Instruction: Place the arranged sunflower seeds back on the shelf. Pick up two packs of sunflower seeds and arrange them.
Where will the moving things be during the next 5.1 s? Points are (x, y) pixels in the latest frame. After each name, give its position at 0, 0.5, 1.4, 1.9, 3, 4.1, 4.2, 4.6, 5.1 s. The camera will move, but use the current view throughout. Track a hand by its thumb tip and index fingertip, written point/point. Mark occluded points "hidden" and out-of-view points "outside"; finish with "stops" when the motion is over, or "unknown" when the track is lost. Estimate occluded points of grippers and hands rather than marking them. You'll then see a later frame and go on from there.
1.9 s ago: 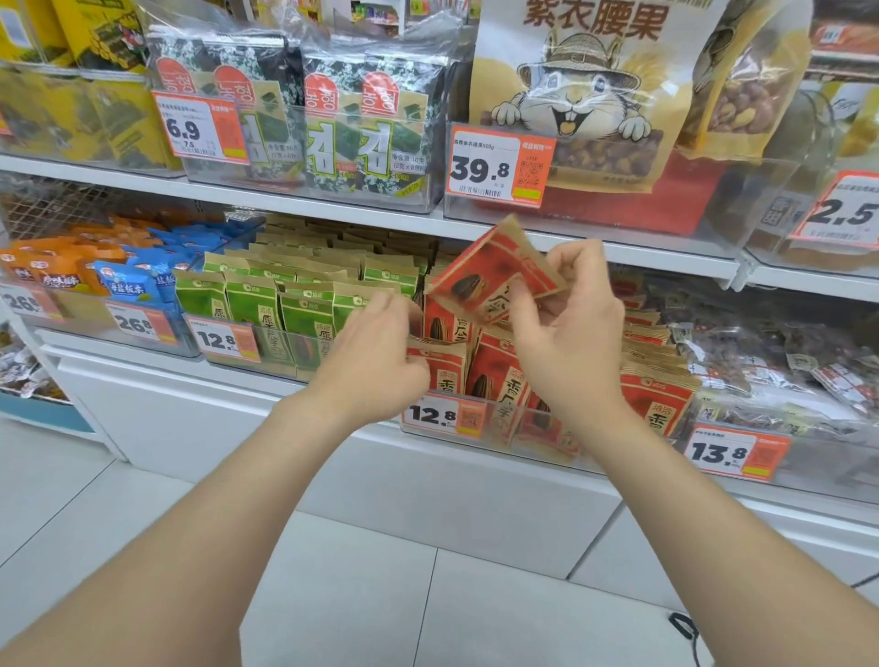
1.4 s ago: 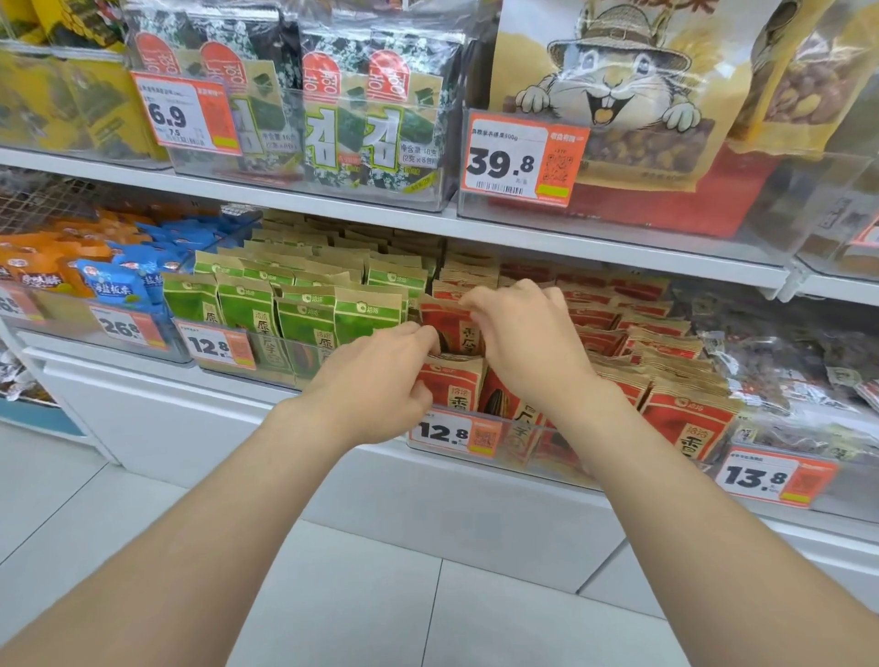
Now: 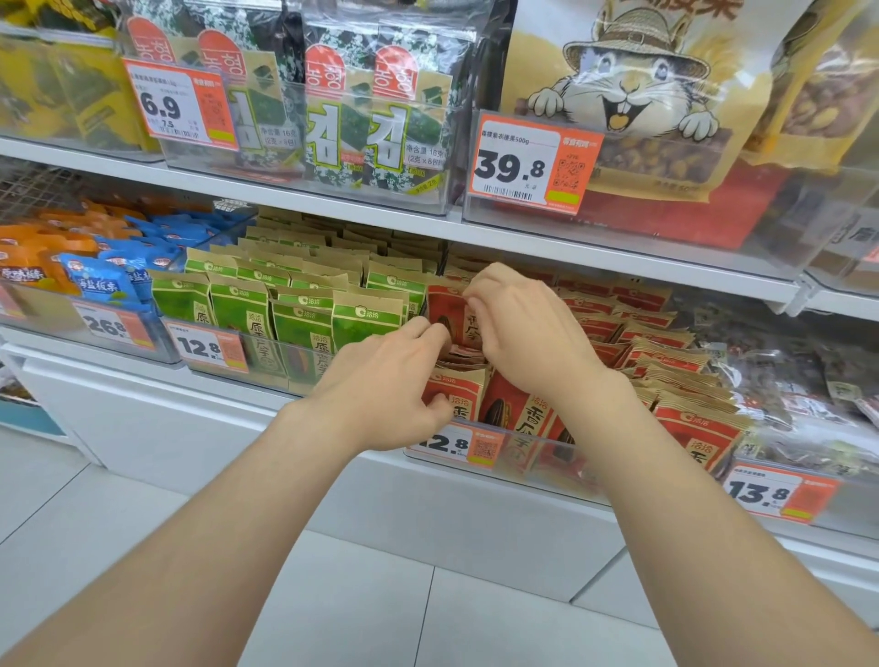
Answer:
red sunflower seed pack: (453, 318) (543, 269) (469, 462) (482, 478) (521, 371) (519, 366) (511, 369) (513, 392) (464, 469)
left hand: (450, 391)/(444, 348) (451, 392)/(455, 336) (457, 378)/(456, 373) (488, 368)/(502, 403) (501, 380)/(490, 437) (485, 372)/(478, 420) (499, 370)/(486, 394) (461, 366)/(496, 377) (430, 384)/(453, 359)
right hand: (476, 298)/(467, 301) (605, 263)/(595, 253) (516, 385)/(494, 396) (510, 395)/(488, 397) (523, 365)/(508, 425) (517, 421)/(514, 441) (516, 436)/(515, 450) (540, 371)/(568, 352) (513, 413)/(502, 443)

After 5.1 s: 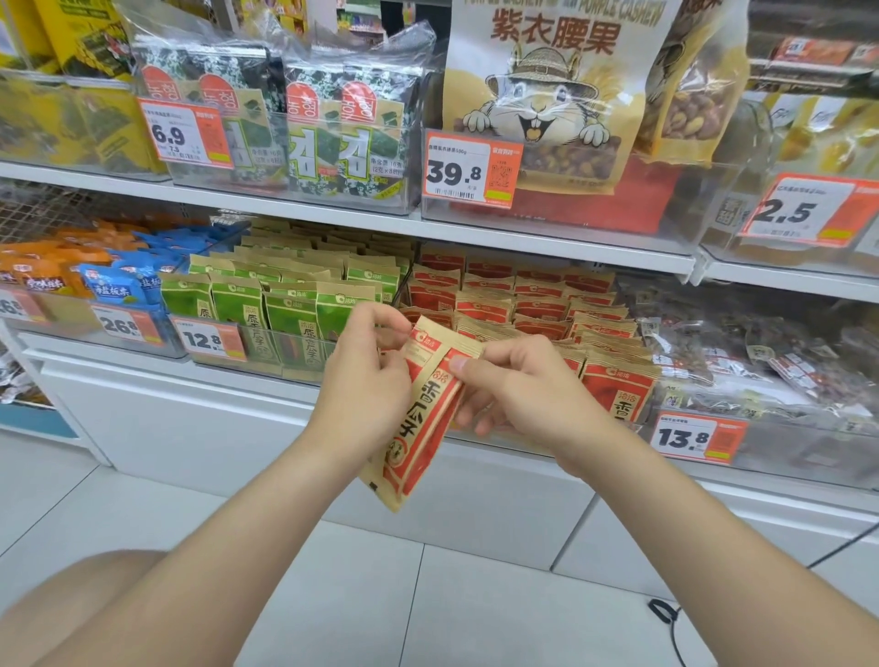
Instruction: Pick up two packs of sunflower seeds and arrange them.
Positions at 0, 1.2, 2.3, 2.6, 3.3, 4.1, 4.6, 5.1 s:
red sunflower seed pack: (420, 411) (431, 423) (429, 388) (425, 376) (457, 339) (458, 324) (483, 323) (491, 269)
left hand: (392, 346)/(408, 323) (426, 347)/(427, 368) (426, 325)/(429, 362) (420, 312)/(428, 352) (451, 321)/(444, 361) (461, 331)/(441, 367) (434, 338)/(468, 320) (403, 283)/(403, 285)
right hand: (457, 365)/(451, 390) (461, 371)/(443, 387) (445, 369)/(429, 375) (430, 386)/(435, 374) (447, 351)/(472, 371) (448, 354)/(477, 350) (501, 303)/(548, 250) (520, 245)/(516, 230)

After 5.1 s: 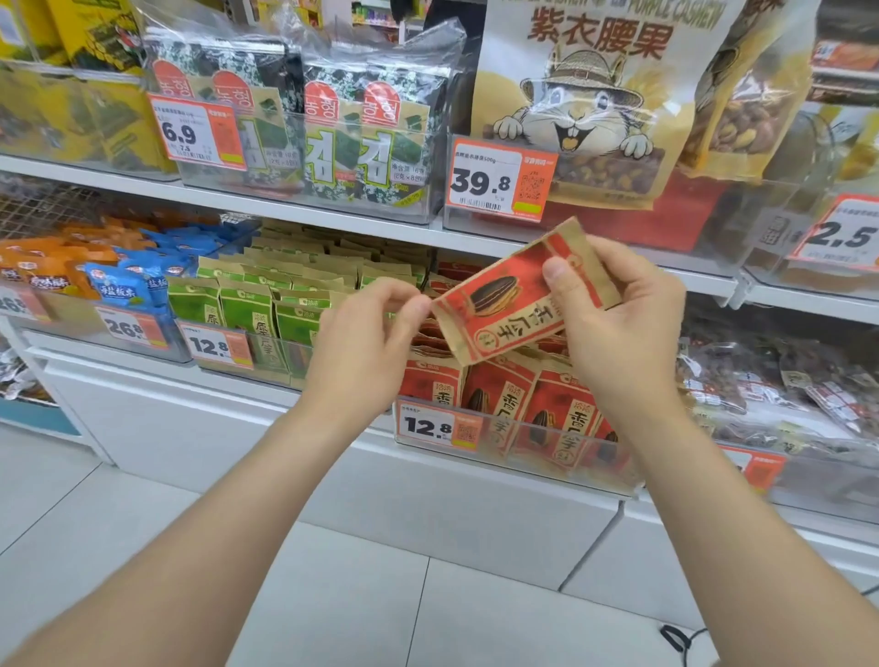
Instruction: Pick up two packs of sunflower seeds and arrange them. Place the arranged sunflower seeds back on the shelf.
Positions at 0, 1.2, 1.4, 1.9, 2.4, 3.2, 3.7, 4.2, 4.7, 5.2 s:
red sunflower seed pack: (523, 293) (442, 317) (435, 328) (436, 331) (433, 338) (444, 343) (444, 343) (444, 343) hidden hidden
red sunflower seed pack: hidden hidden hidden hidden hidden (441, 315) (437, 319) (478, 276) (529, 303) (445, 408)
left hand: (424, 300)/(423, 301) (442, 372)/(427, 343) (441, 371)/(429, 336) (449, 357)/(426, 344) (422, 360)/(425, 343) (433, 377)/(432, 317) (442, 376)/(433, 339) (455, 355)/(441, 327) (428, 287)/(452, 288) (421, 304)/(421, 301)
right hand: (554, 266)/(551, 250) (469, 318)/(436, 284) (457, 314)/(440, 315) (426, 342)/(429, 311) (438, 336)/(431, 305) (460, 299)/(456, 293) (464, 304)/(456, 297) (529, 267)/(523, 267) (574, 262)/(566, 245) (483, 322)/(460, 321)

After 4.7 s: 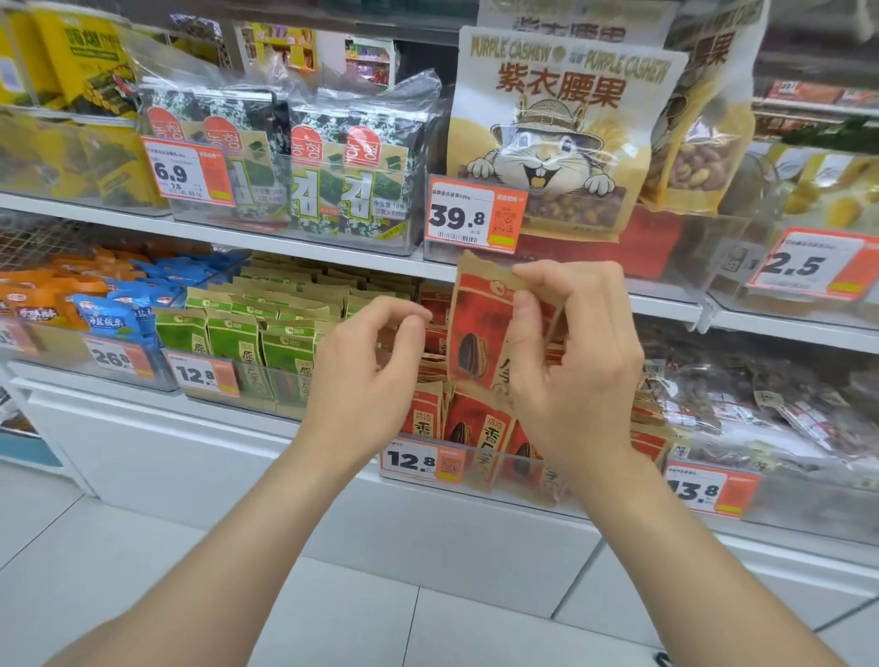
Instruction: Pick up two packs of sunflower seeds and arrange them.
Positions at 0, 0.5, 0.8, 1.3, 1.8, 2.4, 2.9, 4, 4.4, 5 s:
red sunflower seed pack: (497, 334) (421, 436) (427, 469) (431, 453) (451, 370) (467, 355) (469, 370) (447, 443) stops
left hand: (405, 318)/(428, 318) (399, 335)/(399, 331) (439, 356)/(436, 379) (422, 348)/(438, 389) (440, 344)/(438, 386) (446, 361)/(456, 398) (462, 354)/(468, 344) (470, 378)/(433, 377) (452, 375)/(430, 379) (450, 361)/(460, 386)
right hand: (539, 295)/(531, 279) (456, 352)/(435, 351) (451, 369)/(438, 384) (458, 365)/(443, 379) (453, 359)/(471, 385) (470, 369)/(467, 391) (432, 415)/(498, 331) (488, 359)/(479, 382) (486, 365)/(472, 380) (473, 359)/(455, 365)

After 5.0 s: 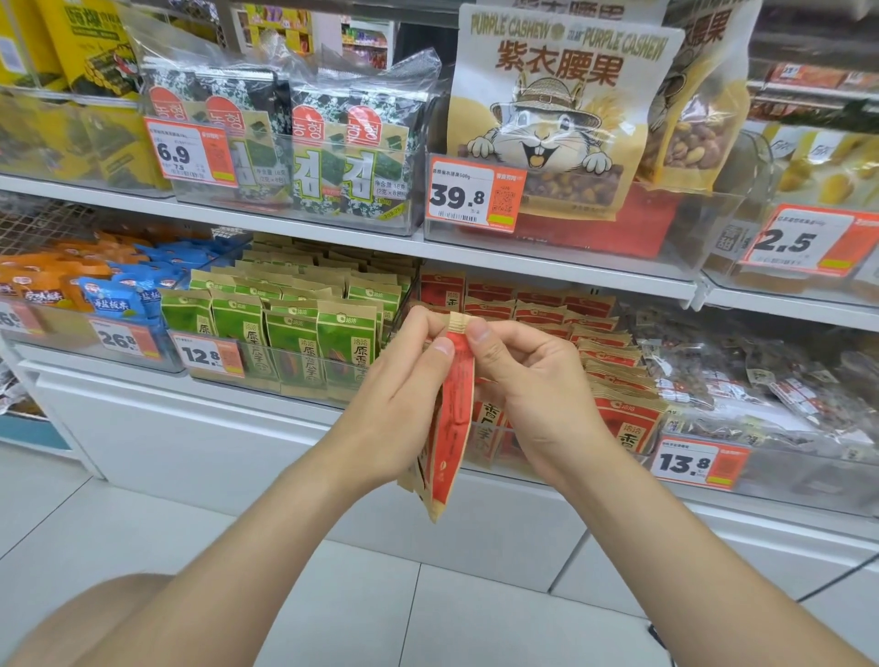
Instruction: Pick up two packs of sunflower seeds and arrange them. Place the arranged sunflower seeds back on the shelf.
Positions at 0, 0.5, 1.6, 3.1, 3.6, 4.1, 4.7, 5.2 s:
red sunflower seed pack: (446, 415) (437, 390) (457, 338) (474, 294) (435, 305) (421, 324) (419, 334) (419, 334)
left hand: (451, 332)/(461, 357) (429, 309)/(426, 332) (440, 340)/(445, 388) (415, 384)/(415, 322) (422, 393)/(410, 348) (428, 387)/(416, 358) (425, 375)/(412, 351) (417, 383)/(407, 345)
right hand: (473, 331)/(456, 338) (456, 364)/(449, 355) (465, 347)/(461, 375) (487, 294)/(499, 279) (453, 302)/(438, 287) (432, 308)/(422, 303) (441, 335)/(432, 312) (438, 320)/(430, 308)

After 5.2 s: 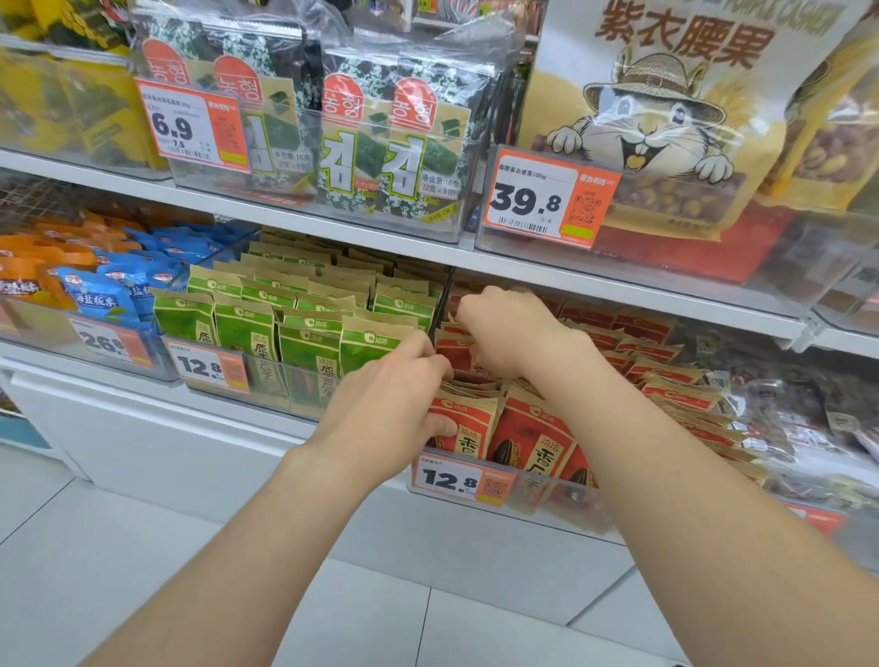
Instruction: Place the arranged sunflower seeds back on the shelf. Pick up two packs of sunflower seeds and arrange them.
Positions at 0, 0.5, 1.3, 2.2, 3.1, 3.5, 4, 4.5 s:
red sunflower seed pack: hidden hidden (460, 331) (634, 350) (523, 475) (523, 469) (503, 432) (561, 367)
left hand: (459, 420)/(446, 371) (467, 426)/(455, 324) (485, 429)/(457, 354) (444, 345)/(465, 347) (538, 359)/(535, 393) (525, 357)/(534, 408) (484, 326)/(502, 369) (551, 390)/(555, 448)
right hand: (480, 341)/(471, 326) (460, 333)/(475, 375) (485, 343)/(483, 341) (658, 292)/(753, 273) (553, 377)/(532, 385) (554, 378)/(537, 376) (506, 459)/(517, 434) (580, 366)/(549, 407)

